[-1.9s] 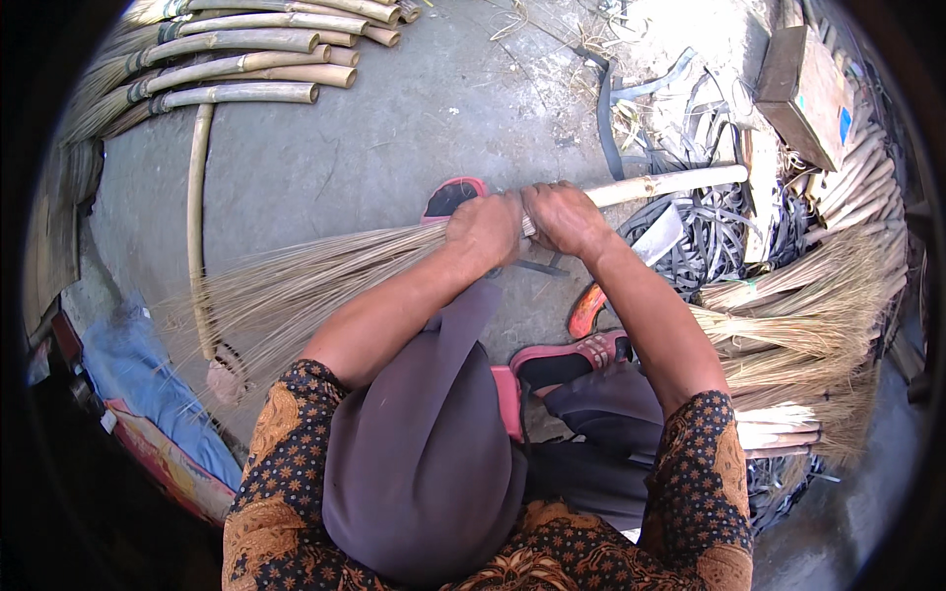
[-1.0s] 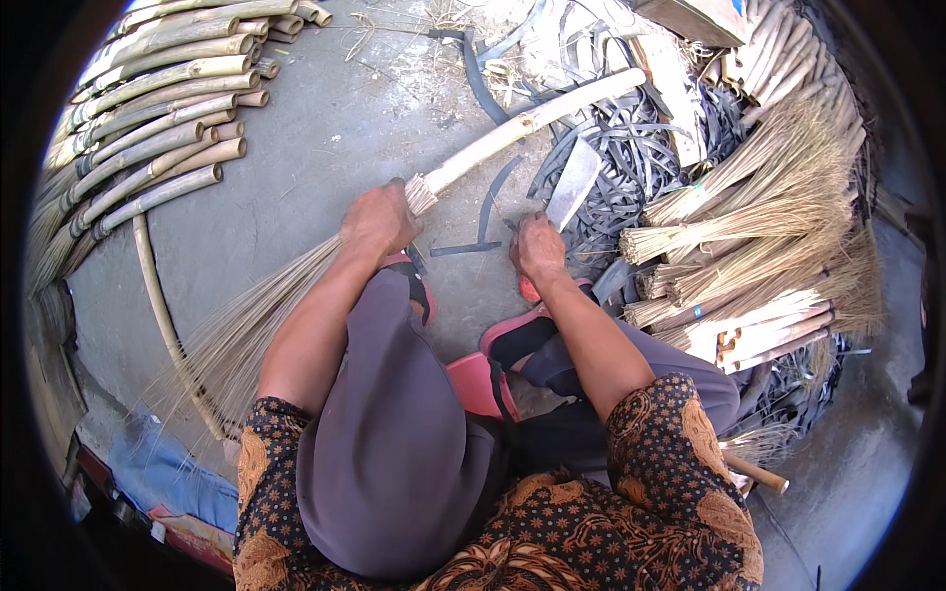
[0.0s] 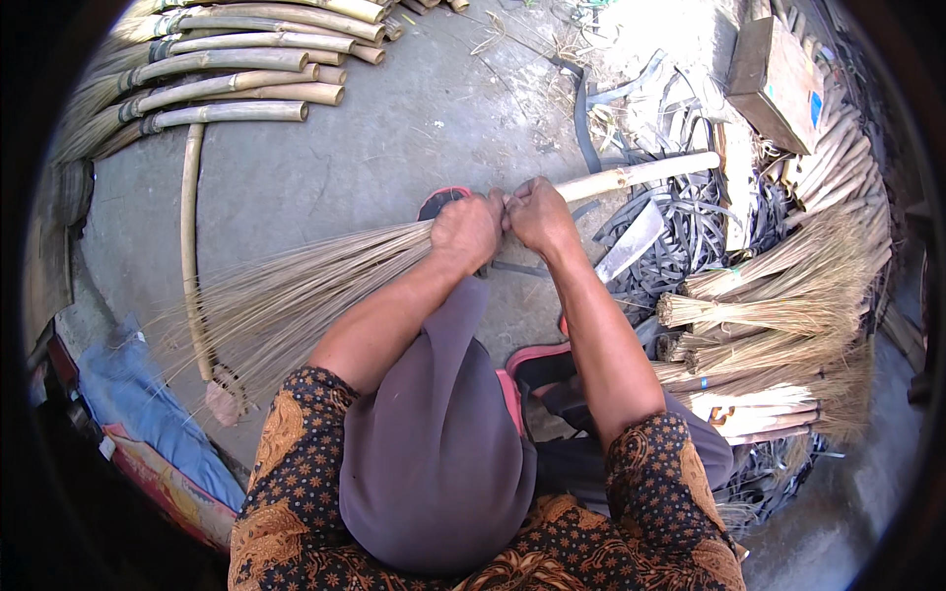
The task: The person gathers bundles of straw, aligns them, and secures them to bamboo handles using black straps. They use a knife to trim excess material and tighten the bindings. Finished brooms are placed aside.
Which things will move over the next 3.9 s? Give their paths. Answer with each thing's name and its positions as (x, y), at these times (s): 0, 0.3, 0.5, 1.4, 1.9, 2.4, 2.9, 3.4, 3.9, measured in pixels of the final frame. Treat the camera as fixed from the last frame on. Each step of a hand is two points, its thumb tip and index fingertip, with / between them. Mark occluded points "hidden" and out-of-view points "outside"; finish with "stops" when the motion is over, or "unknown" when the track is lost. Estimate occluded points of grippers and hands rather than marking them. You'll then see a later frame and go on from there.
straw broom with bamboo handle: (473, 225) (464, 217) (469, 235) (479, 231) (481, 229) (481, 231) (483, 230) (482, 244) (475, 233)
black rubber strap: (504, 211) (514, 237) (513, 247) (511, 217) (515, 218) (515, 210) (522, 222) (523, 234) (523, 231)
left hand: (495, 220)/(488, 201) (491, 235)/(486, 208) (503, 261)/(507, 234) (503, 245)/(492, 230) (506, 245)/(495, 220) (501, 244)/(495, 231) (506, 240)/(502, 211) (529, 259)/(516, 235) (488, 230)/(485, 217)
right hand: (508, 199)/(521, 200) (533, 281)/(529, 286) (533, 271)/(535, 279) (525, 209)/(512, 234) (533, 207)/(542, 229) (531, 193)/(526, 218) (537, 229)/(533, 251) (536, 237)/(526, 252) (535, 242)/(528, 254)

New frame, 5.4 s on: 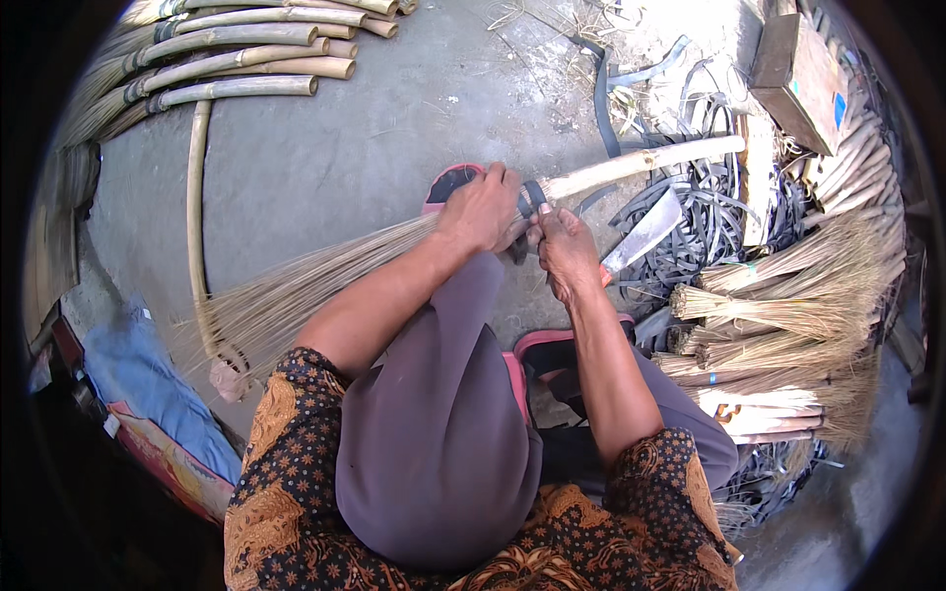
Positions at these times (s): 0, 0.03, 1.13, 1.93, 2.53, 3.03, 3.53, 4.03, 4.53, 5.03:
straw broom with bamboo handle: (488, 210) (486, 208) (490, 211) (484, 205) (481, 208) (481, 206) (487, 261) (484, 211) stops
black rubber strap: (532, 201) (531, 199) (528, 212) (530, 194) (531, 207) (530, 227) (531, 252) (528, 198) stops
left hand: (518, 214)/(500, 177) (518, 218)/(502, 180) (518, 206)/(507, 179) (507, 218)/(496, 186) (517, 221)/(507, 191) (524, 217)/(509, 191) (531, 266)/(524, 261) (530, 225)/(506, 196) (528, 222)/(505, 197) (522, 212)/(497, 185)
right hand: (537, 204)/(528, 220) (538, 204)/(528, 220) (541, 210)/(532, 224) (536, 201)/(522, 208) (537, 226)/(522, 235) (545, 295)/(532, 302) (541, 247)/(540, 230) (541, 194)/(538, 163) (546, 212)/(553, 210) (526, 226)/(535, 228)

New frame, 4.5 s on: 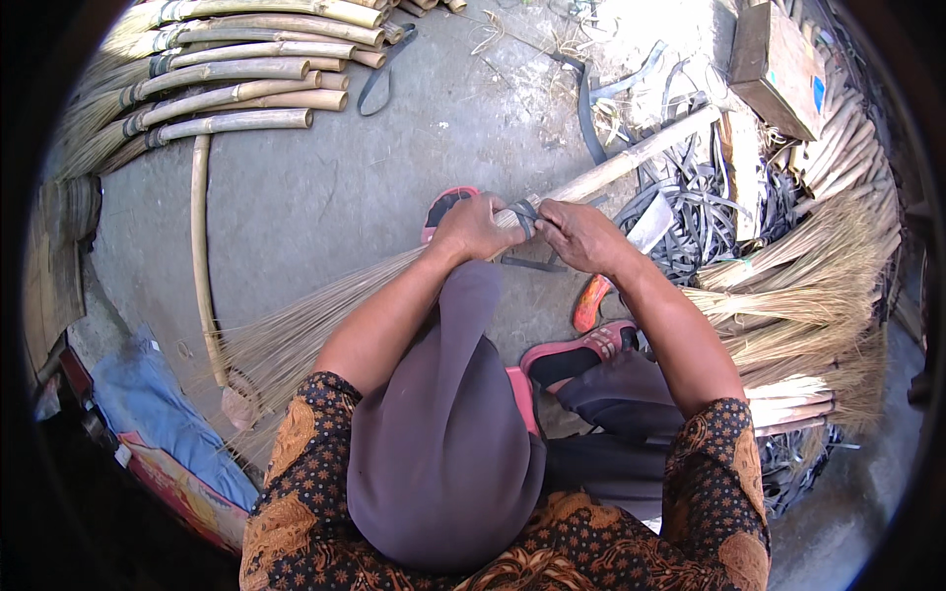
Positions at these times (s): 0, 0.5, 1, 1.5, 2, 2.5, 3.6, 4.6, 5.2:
straw broom with bamboo handle: (480, 230) (478, 228) (478, 230) (488, 226) (483, 220) (483, 224) (474, 213) (465, 216) (461, 220)
knife with orange handle: (633, 245) (633, 245) (633, 245) (629, 253) (632, 251) (577, 253) (583, 238) (552, 249) (553, 251)
black rubber strap: (525, 217) (525, 214) (526, 214) (535, 212) (529, 208) (530, 208) (515, 202) (504, 202) (501, 207)
left hand: (524, 238)/(500, 216) (518, 229)/(492, 205) (520, 231)/(497, 212) (518, 244)/(513, 201) (513, 232)/(494, 208) (516, 230)/(497, 203) (504, 217)/(487, 188) (497, 219)/(480, 192) (496, 227)/(479, 194)
right hand: (540, 227)/(547, 225) (522, 242)/(531, 244) (525, 238)/(543, 232) (591, 273)/(611, 278) (608, 274)/(606, 281) (581, 274)/(583, 283) (572, 269)/(579, 274) (559, 271)/(563, 278) (556, 280)/(562, 282)

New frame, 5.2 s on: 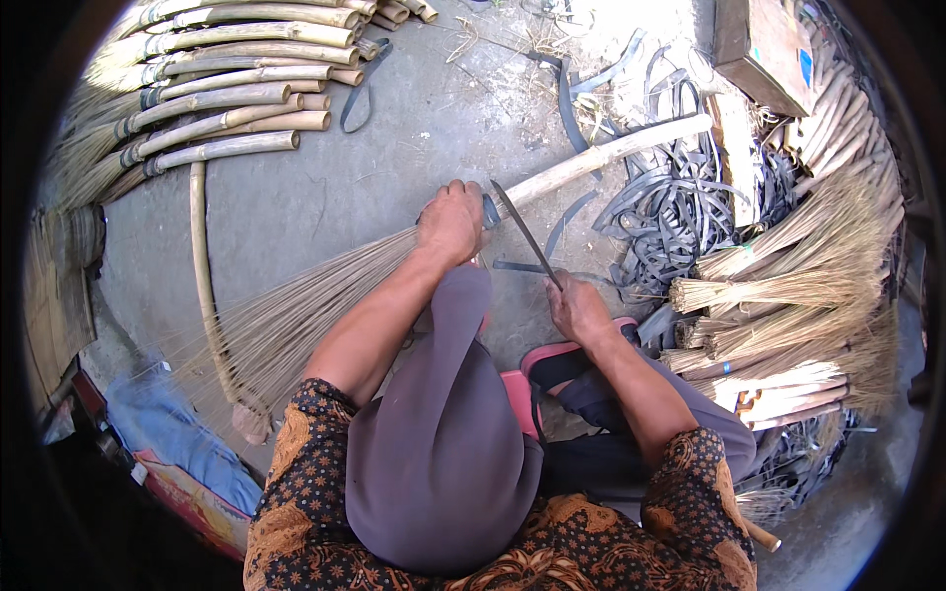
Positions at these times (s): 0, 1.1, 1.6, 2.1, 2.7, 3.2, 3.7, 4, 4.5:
knife with orange handle: (538, 253) (524, 248) (512, 246) (515, 234) (530, 247) (534, 236) (545, 241) (584, 252) (622, 216)
left hand: (486, 232)/(467, 200) (495, 231)/(468, 197) (487, 237)/(468, 205) (491, 233)/(468, 202) (497, 231)/(475, 197) (490, 218)/(470, 195) (490, 234)/(469, 197) (469, 251)/(444, 208) (475, 248)/(453, 198)
right hand: (549, 281)/(557, 283) (544, 276)/(551, 279) (533, 270)/(543, 279) (539, 260)/(547, 264) (544, 264)/(553, 265) (546, 262)/(556, 263) (538, 263)/(539, 274) (572, 268)/(574, 282) (570, 297)/(565, 279)

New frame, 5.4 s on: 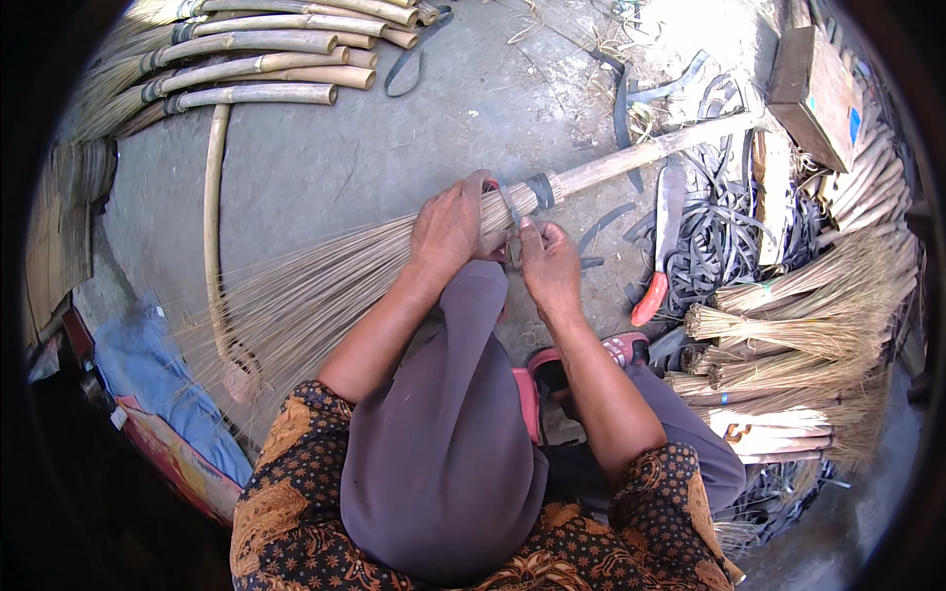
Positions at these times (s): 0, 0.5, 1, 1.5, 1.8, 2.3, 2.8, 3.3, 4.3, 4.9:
straw broom with bamboo handle: (473, 217) (482, 214) (480, 212) (473, 216) (476, 215) (476, 205) (502, 280) (512, 232) (516, 238) (515, 212)
black rubber strap: (541, 192) (542, 190) (540, 192) (542, 189) (540, 189) (540, 183) (590, 271) (588, 251) (586, 221) (581, 196)
black rubber strap: (511, 214) (611, 222) (581, 217) (504, 204) (504, 208) (513, 234) (528, 277) (548, 194) (557, 250) (546, 210)
left hand: (500, 235)/(481, 180) (500, 234)/(486, 186) (499, 232)/(486, 185) (496, 231)/(484, 184) (495, 233)/(488, 186) (501, 226)/(485, 184) (519, 314)/(522, 285) (536, 261)/(516, 220) (540, 256)/(523, 216) (525, 223)/(523, 196)
right hand: (523, 217)/(519, 235) (628, 239)/(637, 247) (579, 244)/(580, 254) (515, 197)/(513, 216) (515, 200)/(511, 220) (534, 286)/(526, 295) (543, 252)/(544, 236) (542, 197)/(556, 207) (568, 270)/(565, 280) (552, 196)/(544, 215)

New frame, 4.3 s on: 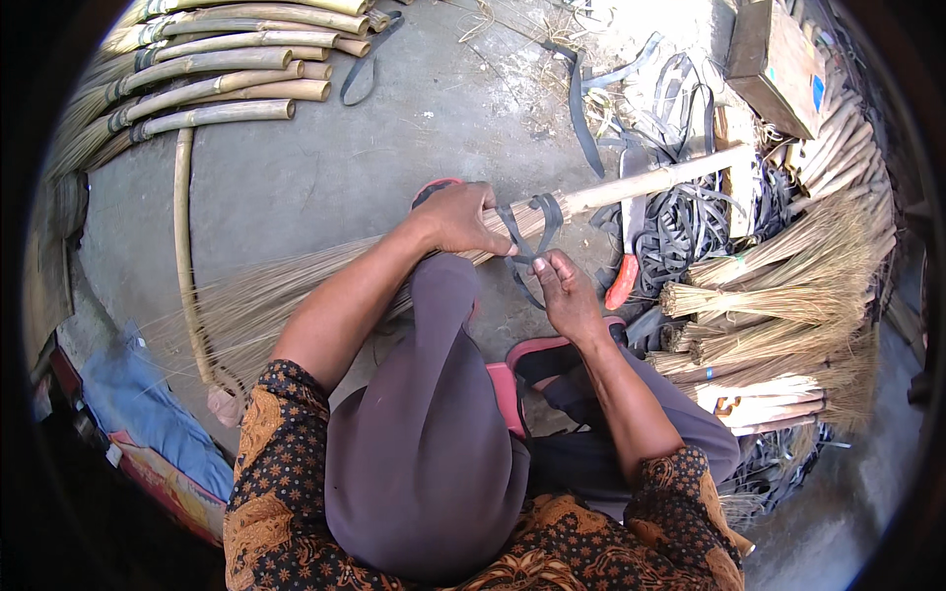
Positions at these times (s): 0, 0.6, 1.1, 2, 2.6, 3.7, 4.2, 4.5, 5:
straw broom with bamboo handle: (480, 233) (477, 208) (481, 216) (482, 219) (473, 217) (474, 204) (494, 241) (476, 221) (479, 226)
black rubber strap: (548, 210) (541, 186) (551, 199) (548, 200) (543, 196) (541, 178) (568, 215) (541, 195) (539, 194)
black rubber strap: (520, 241) (507, 203) (511, 213) (511, 212) (506, 211) (506, 227) (514, 237) (503, 211) (505, 213)
left hand: (506, 249)/(486, 211) (488, 218)/(484, 192) (498, 245)/(485, 211) (509, 232)/(489, 201) (503, 223)/(481, 183) (504, 209)/(468, 200) (533, 251)/(513, 238) (517, 241)/(486, 216) (515, 245)/(487, 213)
right hand: (535, 260)/(533, 270) (513, 189)/(506, 208) (518, 220)/(511, 235) (525, 215)/(513, 230) (520, 223)/(505, 238) (532, 313)/(530, 328) (532, 242)/(538, 226) (540, 206)/(540, 175) (518, 179)/(515, 165)

